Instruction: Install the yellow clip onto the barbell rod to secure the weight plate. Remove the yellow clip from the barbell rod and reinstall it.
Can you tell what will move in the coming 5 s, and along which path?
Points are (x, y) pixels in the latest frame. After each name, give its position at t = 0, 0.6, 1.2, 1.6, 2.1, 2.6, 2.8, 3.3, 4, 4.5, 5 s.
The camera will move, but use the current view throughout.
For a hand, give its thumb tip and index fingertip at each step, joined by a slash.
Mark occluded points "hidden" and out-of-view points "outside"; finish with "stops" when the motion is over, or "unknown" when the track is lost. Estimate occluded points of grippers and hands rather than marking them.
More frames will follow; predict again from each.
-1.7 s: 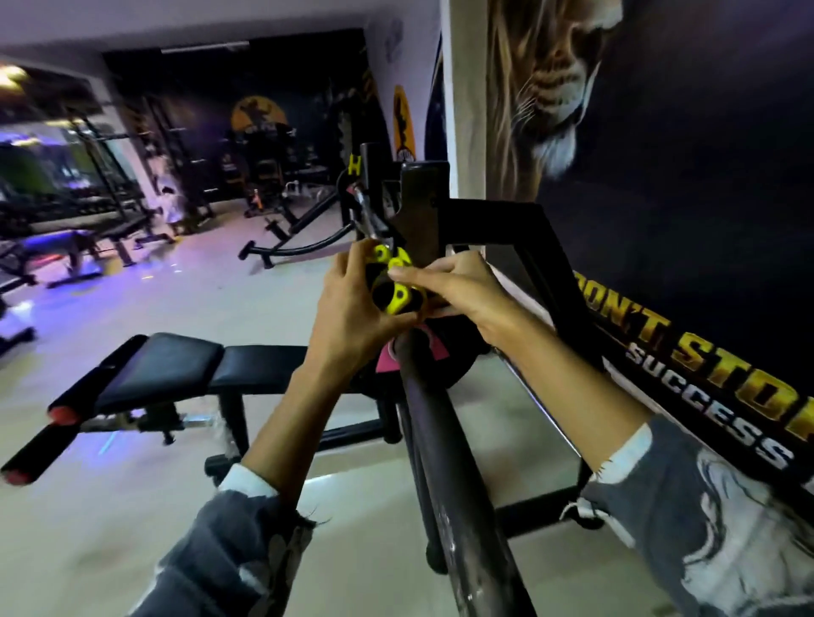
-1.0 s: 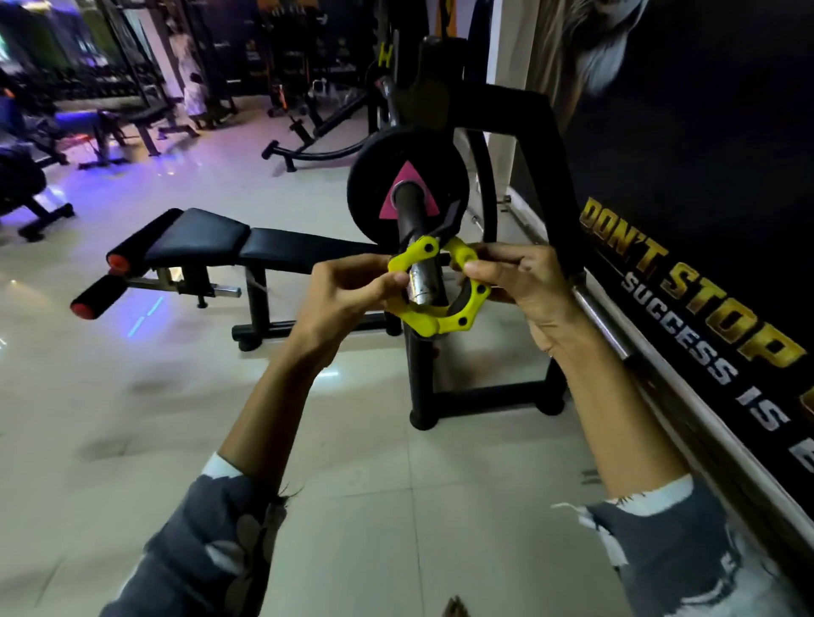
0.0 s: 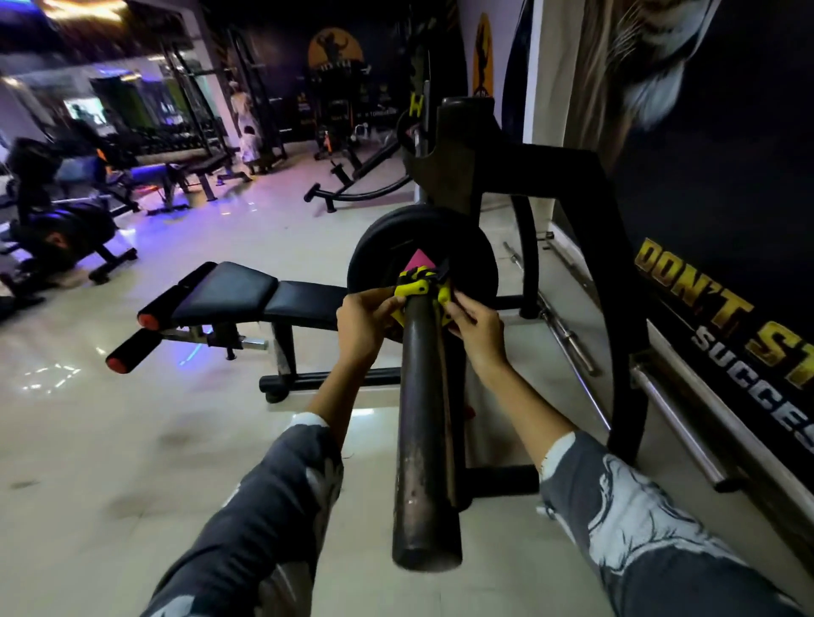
left hand: (402, 301)/(400, 296) (411, 251)/(396, 277) (400, 277)/(401, 299) (387, 290)/(385, 295) (396, 476)/(376, 422) outside outside outside outside outside (30, 277)/(34, 279)
right hand: (448, 309)/(454, 295) (443, 303)/(449, 283) (431, 286)/(450, 209) (438, 278)/(468, 221) (464, 466)/(491, 405) outside outside outside outside outside (36, 280)/(46, 281)

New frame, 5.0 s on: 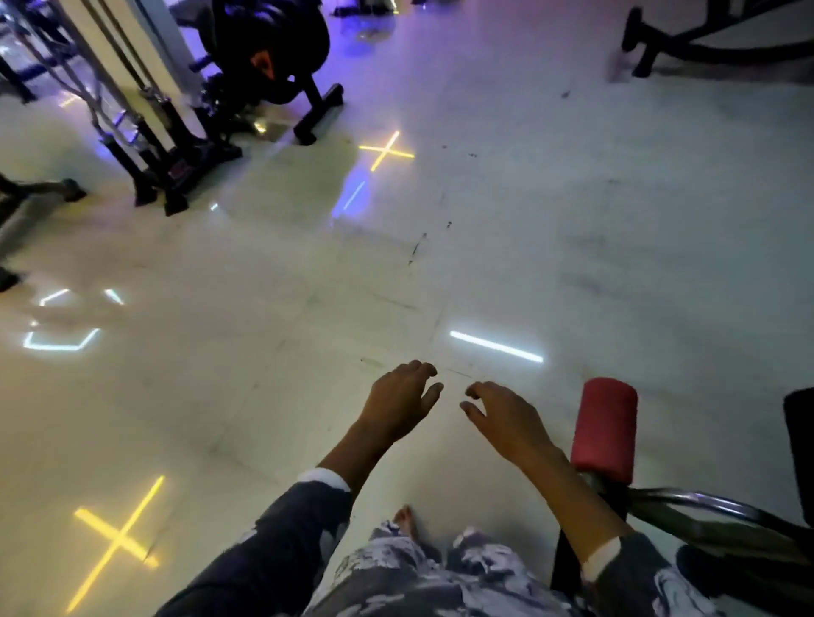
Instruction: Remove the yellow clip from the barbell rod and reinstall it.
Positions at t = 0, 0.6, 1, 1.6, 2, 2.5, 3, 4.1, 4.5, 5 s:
left hand: (440, 380)/(433, 368) (579, 179)/(575, 180) (702, 114)/(699, 117) outside outside outside unknown
right hand: (461, 401)/(466, 390) (597, 191)/(600, 198) (717, 126)/(715, 136) outside outside outside unknown

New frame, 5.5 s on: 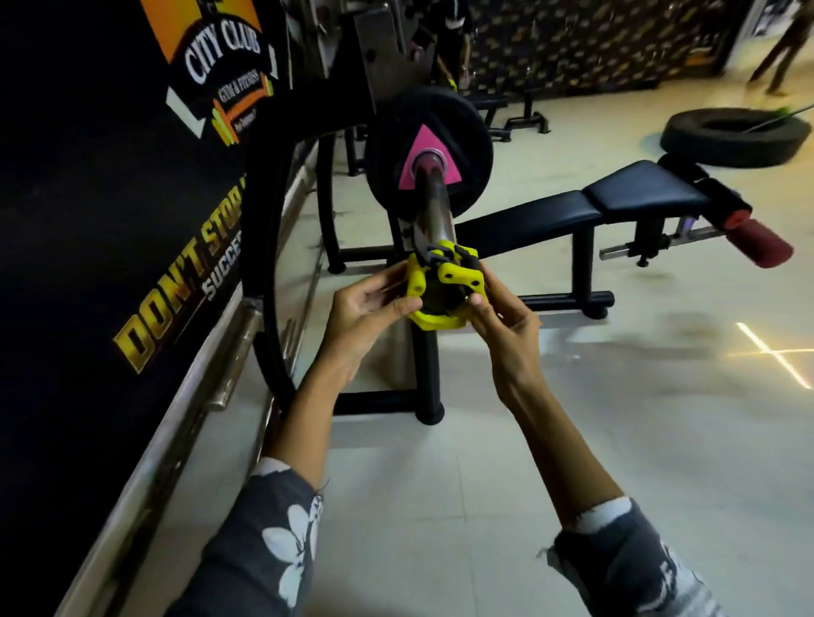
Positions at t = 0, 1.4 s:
yellow barbell clip: (444, 286) (429, 168)
left hand: (417, 305)/(409, 261) (421, 167)/(389, 97)
right hand: (467, 300)/(473, 268) (456, 116)/(430, 170)

